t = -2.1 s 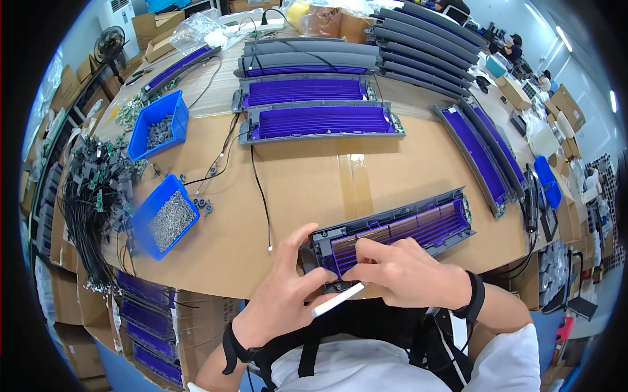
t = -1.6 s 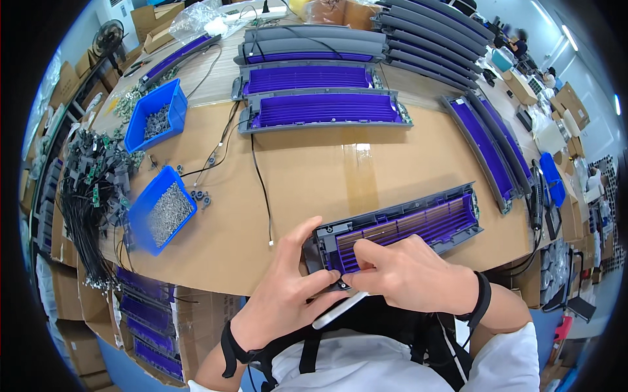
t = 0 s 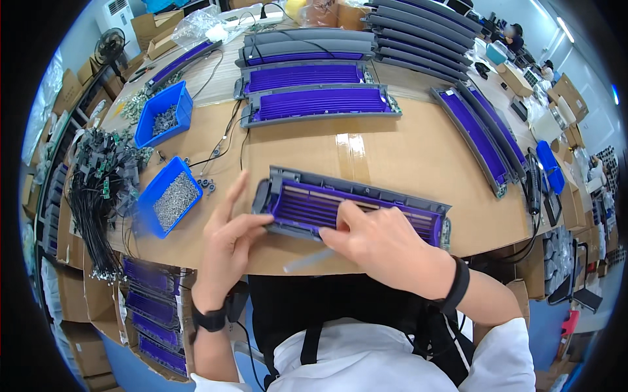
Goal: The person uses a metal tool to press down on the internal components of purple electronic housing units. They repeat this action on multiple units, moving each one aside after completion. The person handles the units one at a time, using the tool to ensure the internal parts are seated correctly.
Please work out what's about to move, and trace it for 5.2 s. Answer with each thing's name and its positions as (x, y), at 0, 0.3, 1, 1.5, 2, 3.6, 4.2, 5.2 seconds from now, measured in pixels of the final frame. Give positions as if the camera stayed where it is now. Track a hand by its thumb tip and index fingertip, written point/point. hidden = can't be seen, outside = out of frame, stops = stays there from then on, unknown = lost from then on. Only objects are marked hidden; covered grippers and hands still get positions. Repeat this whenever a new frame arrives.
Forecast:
purple and gray housing unit: (353, 211) (349, 203) (348, 207) (345, 204) (337, 204) (322, 196) stops
metal tweezers: (310, 260) (331, 255) (373, 263) (369, 260) (385, 273) (404, 239) (393, 248) hidden
left hand: (264, 245)/(275, 229) (309, 241)/(321, 229) (307, 245)/(326, 232) (345, 254)/(358, 240) (333, 247)/(346, 238) (380, 277)/(375, 262) (383, 276)/(375, 260) (382, 276)/(380, 261)
right hand: (353, 248)/(336, 235) (365, 240)/(351, 231) (401, 248)/(385, 241) (401, 251)/(388, 241) (413, 260)/(396, 249) (401, 263)/(398, 265) (396, 251)/(395, 244) (422, 272)/(401, 240)

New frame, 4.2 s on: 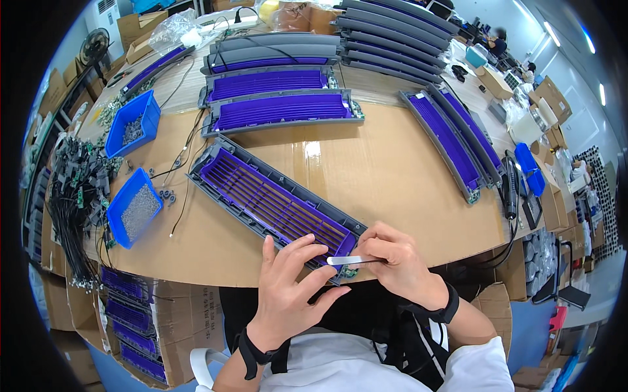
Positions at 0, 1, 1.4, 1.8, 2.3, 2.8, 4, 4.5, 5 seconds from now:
purple and gray housing unit: (275, 206) (278, 205) (277, 211) (280, 211) (285, 208) (288, 206) (289, 204) (284, 203) (286, 208)
metal tweezers: (353, 260) hidden hidden hidden (418, 227) (398, 267) (378, 220) (350, 272) (325, 245)
right hand: (357, 263)/(355, 255) (386, 284)/(360, 252) (382, 294)/(356, 259) (378, 291)/(357, 256) (394, 242)/(384, 230) (359, 274)/(357, 268) (351, 246)/(353, 244) (368, 268)/(364, 263) (336, 249)/(344, 241)

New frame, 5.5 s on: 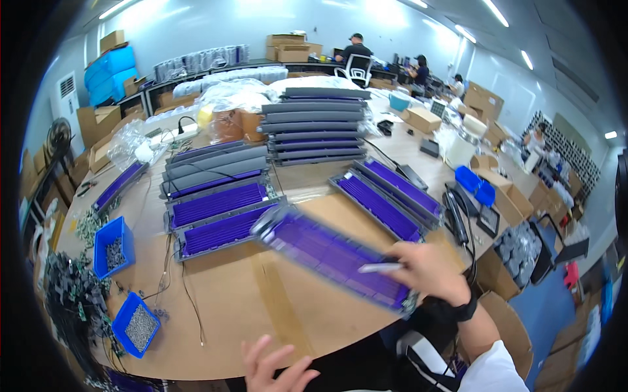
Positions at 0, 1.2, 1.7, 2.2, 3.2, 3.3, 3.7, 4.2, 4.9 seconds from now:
purple and gray housing unit: (336, 257) (383, 205) stops
purple and gray housing unit: (226, 230) (278, 248) (317, 286) (314, 298) (317, 296) (318, 297) (318, 294) (315, 294) (322, 305)
metal tweezers: (381, 268) (310, 281) (377, 316) (311, 363) (297, 342) (295, 343) (292, 342) (299, 361) (315, 354)
left hand: (311, 369)/(308, 358) (253, 340)/(252, 337) (263, 352)/(225, 322) (337, 383)/(340, 372) (302, 354)/(287, 334) (300, 353)/(287, 336) (300, 354)/(287, 343) (301, 355)/(287, 345) (290, 356)/(287, 345)
right hand: (385, 271)/(388, 260) (327, 272)/(326, 265) (383, 299)/(381, 296) (320, 351)/(312, 343) (316, 340)/(303, 337) (315, 340)/(304, 337) (314, 337)/(302, 334) (315, 344)/(307, 340) (331, 333)/(312, 331)

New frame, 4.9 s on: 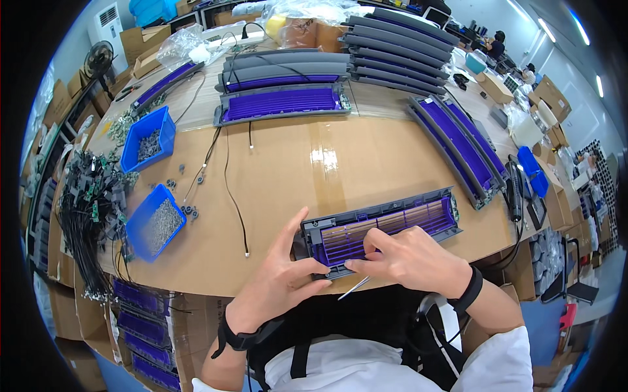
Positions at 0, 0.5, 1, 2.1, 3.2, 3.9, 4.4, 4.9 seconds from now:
purple and gray housing unit: (382, 230) (356, 246) (351, 239) (337, 229) (338, 226) (334, 226) stops
metal tweezers: (354, 288) (347, 301) (325, 286) (341, 284) (371, 287) (371, 279) (367, 280) (372, 275)
left hand: (325, 285)/(326, 271) (280, 280)/(281, 266) (311, 277)/(320, 263) (290, 260)/(305, 243) (328, 269)/(340, 260) (326, 271)/(344, 257) (330, 269)/(347, 257) (332, 267)/(359, 257)
right hand: (378, 267)/(359, 260) (366, 279)/(343, 273) (353, 273)/(334, 260) (367, 273)/(358, 263) (400, 274)/(403, 267) (406, 272)/(407, 265) (397, 275)/(393, 270) (401, 274)/(390, 266)

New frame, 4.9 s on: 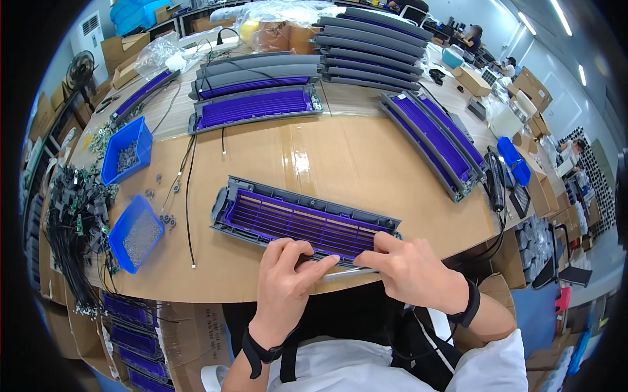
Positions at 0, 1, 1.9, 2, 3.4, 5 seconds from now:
purple and gray housing unit: (306, 224) (306, 225) (293, 217) (292, 217) (278, 213) (282, 212)
metal tweezers: (351, 273) (350, 259) (353, 275) (351, 275) (355, 254) hidden
left hand: (310, 268)/(335, 257) (309, 268)/(338, 257) (288, 258)/(299, 249) (286, 256)/(298, 248) (333, 284)/(330, 273) (332, 282)/(340, 268)
right hand: (381, 271)/(369, 263) (379, 259)/(361, 252) (378, 270)/(359, 264) (376, 271)/(358, 264) (357, 268)/(353, 261) (381, 283)/(360, 252)

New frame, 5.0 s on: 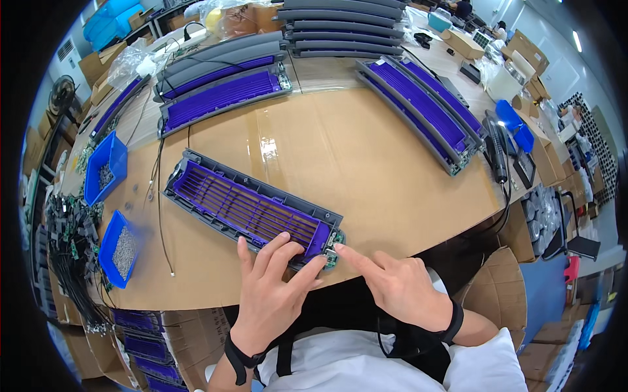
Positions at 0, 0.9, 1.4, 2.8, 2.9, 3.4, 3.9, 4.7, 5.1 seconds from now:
purple and gray housing unit: (252, 208) (253, 214) (251, 209) (248, 207) (249, 206) (251, 205) (251, 208) (266, 213) (368, 150)
metal tweezers: hidden hidden (388, 221) (339, 207) (336, 206) (315, 214) (323, 260) (296, 214) (407, 166)
left hand: (314, 278)/(321, 262) (310, 283)/(320, 269) (322, 277)/(302, 259) (327, 280)/(310, 266) (328, 280)/(312, 266) (325, 276)/(312, 267) (325, 276)/(313, 262) (330, 291)/(322, 269) (312, 301)/(313, 277)
right hand: (370, 275)/(341, 244) (369, 282)/(339, 252) (366, 235)/(360, 228) (318, 246)/(321, 242) (317, 247)/(320, 243) (315, 245)/(316, 243) (350, 259)/(346, 251) (314, 229)/(326, 213) (424, 173)/(426, 157)

